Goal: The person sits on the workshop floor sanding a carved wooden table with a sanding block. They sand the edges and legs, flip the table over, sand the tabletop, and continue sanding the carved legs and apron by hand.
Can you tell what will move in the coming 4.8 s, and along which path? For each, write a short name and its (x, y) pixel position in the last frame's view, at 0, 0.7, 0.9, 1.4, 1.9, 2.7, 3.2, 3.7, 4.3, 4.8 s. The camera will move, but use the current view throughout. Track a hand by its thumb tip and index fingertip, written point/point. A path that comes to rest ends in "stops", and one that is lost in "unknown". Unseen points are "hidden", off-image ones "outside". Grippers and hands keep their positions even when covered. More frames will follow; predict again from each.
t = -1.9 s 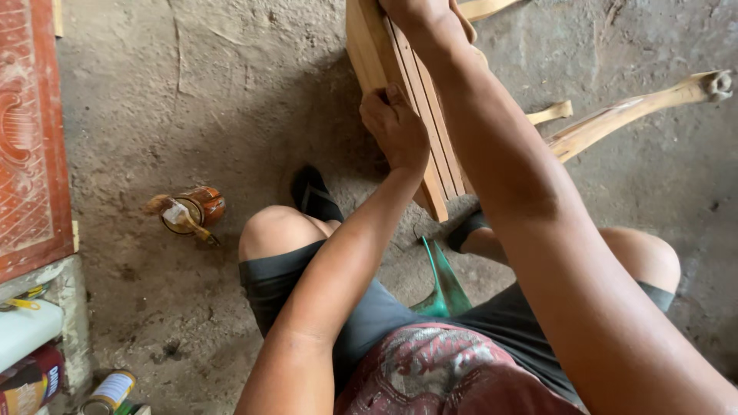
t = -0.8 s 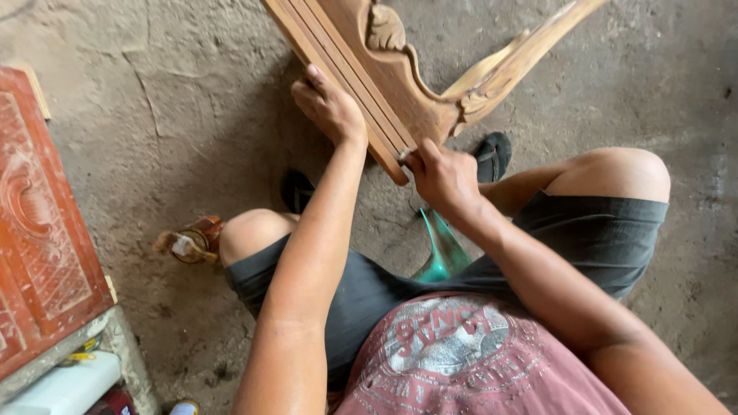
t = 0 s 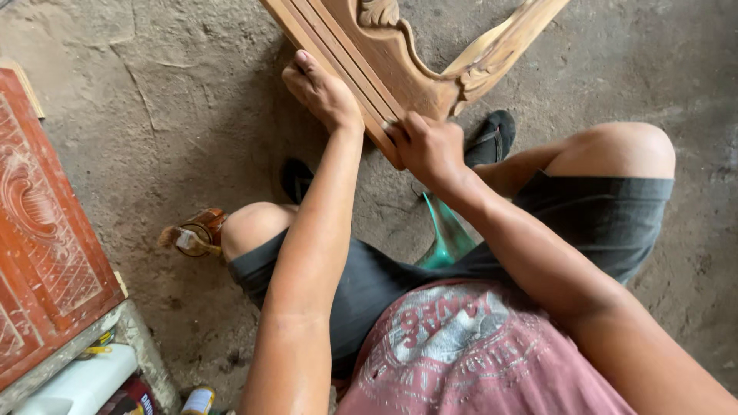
carved wooden table: (386, 31) (402, 26) (394, 20) (388, 15) (386, 18) (394, 12) (389, 19) (389, 17) (391, 18) (387, 23)
folded piece of sandpaper: (390, 124) (337, 45) (322, 22) (330, 34) (366, 33) (422, 32) outside outside outside outside
left hand: (299, 52)/(308, 58) (320, 68)/(329, 69) (318, 61)/(319, 68) (317, 55)/(324, 64) (306, 64)/(322, 70) (336, 33)/(315, 54) (340, 31)/(311, 49) (338, 30)/(323, 52) stops
right hand: (393, 128)/(410, 135) outside (318, 18)/(334, 18) (321, 24)/(341, 30) (342, 69)/(339, 56) (428, 52)/(421, 51) (394, 14)/outside outside outside outside

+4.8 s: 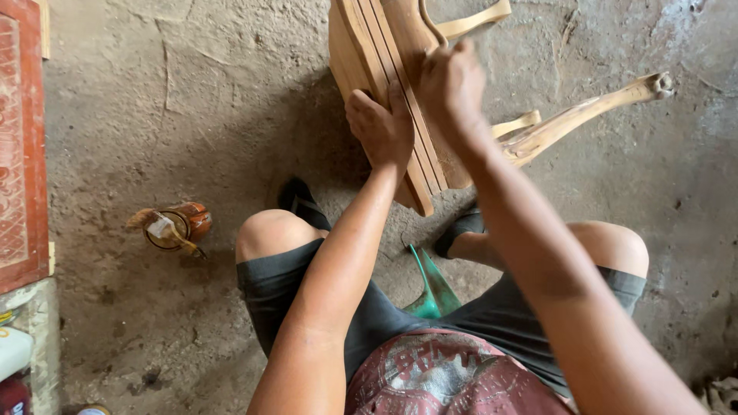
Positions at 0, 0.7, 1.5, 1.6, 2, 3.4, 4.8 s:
carved wooden table: (436, 92) (436, 77) (432, 89) (433, 89) stops
folded piece of sandpaper: (431, 53) (424, 93) (422, 32) outside outside outside outside
right hand: (432, 56)/(437, 62) (426, 91)/(433, 95) (420, 27)/(421, 23) (417, 4)/(417, 3) outside (400, 12)/outside (397, 21)/outside

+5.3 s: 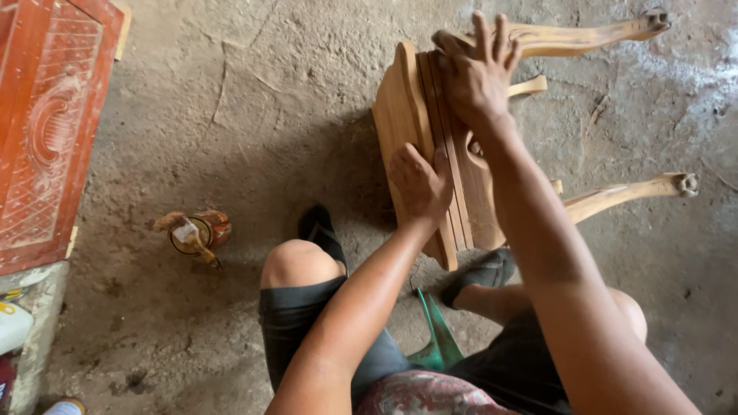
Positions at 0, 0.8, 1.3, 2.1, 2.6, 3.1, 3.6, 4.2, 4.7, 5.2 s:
carved wooden table: (479, 144) (482, 143) (484, 144) (476, 148) (475, 147) (474, 148) (473, 145) (471, 147) (476, 145) (463, 140)
folded piece of sandpaper: (452, 43) (460, 35) (478, 41) (473, 137) (517, 225) (558, 214) (560, 218) (591, 184) (545, 199) (486, 100)
left hand: (441, 152)/(414, 147) (441, 150)/(420, 150) (444, 151)/(422, 150) (437, 147)/(410, 147) (432, 141)/(405, 139) (425, 141)/(399, 135) (423, 143)/(402, 141) (419, 147)/(399, 141) (422, 149)/(404, 144) (387, 150)/(381, 157)
right hand: (456, 65)/(453, 45) (474, 30)/(484, 39) (489, 36)/(491, 52) (481, 139)/(484, 152) (521, 228)/(516, 221) (546, 212)/(545, 202) (561, 216)/(560, 201) (582, 189)/(592, 192) (551, 202)/(556, 195) (487, 103)/(476, 109)

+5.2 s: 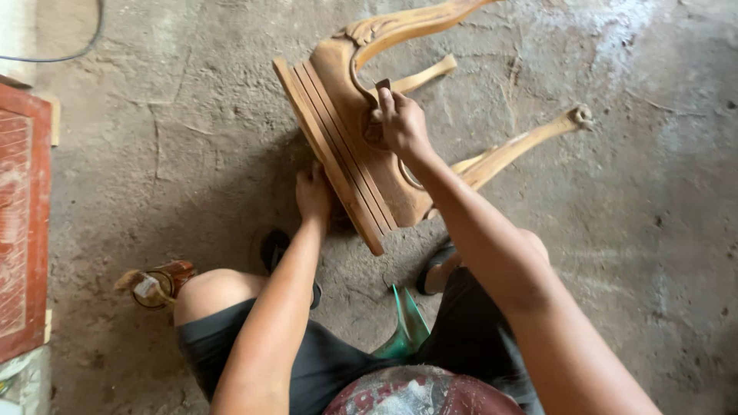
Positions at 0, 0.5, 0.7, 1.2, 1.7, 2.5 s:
carved wooden table: (381, 133) (376, 137) (373, 140) (343, 88) (377, 111) (386, 74)
folded piece of sandpaper: (384, 90) (368, 91) (361, 97) (432, 50) (442, 79) hidden
left hand: (314, 160)/(316, 169) (351, 196)/(371, 194) (345, 203)/(361, 197) (187, 112)/(196, 123) (228, 64)/(240, 72) (293, 34)/(274, 20)
right hand: (383, 92)/(381, 101) (348, 98)/(360, 88) (352, 101)/(358, 99) (397, 56)/(394, 50) (405, 67)/(391, 70) (410, 36)/(400, 38)

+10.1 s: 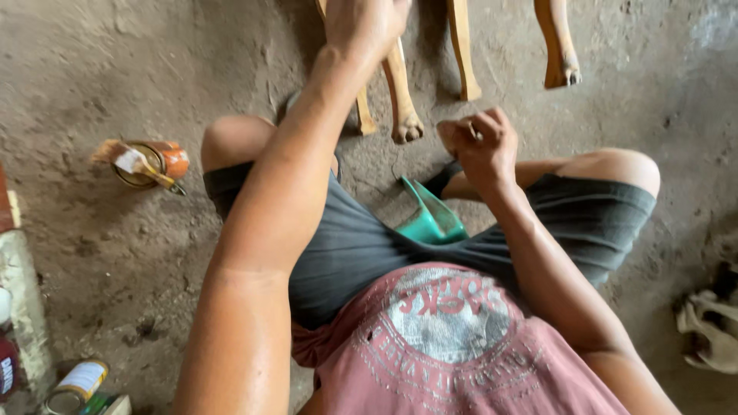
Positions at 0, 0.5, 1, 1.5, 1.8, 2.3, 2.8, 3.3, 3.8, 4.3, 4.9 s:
carved wooden table: hidden (443, 20) (443, 20) (407, 9) outside outside (402, 15) (400, 6) (404, 9) outside outside
folded piece of sandpaper: (459, 134) (467, 108) (413, 111) (389, 132) (382, 132) (362, 33) (392, 127) (402, 144) (417, 121) (393, 84) outside
right hand: (461, 130)/(464, 127) (470, 97)/(477, 85) (427, 121)/(433, 63) (496, 59)/(535, 26) (504, 54)/(537, 25) (515, 60)/(536, 33) (517, 64)/(533, 37) (515, 66)/(533, 36) (519, 63)/(536, 36) (524, 65)/(537, 43) (517, 56)/(537, 38)

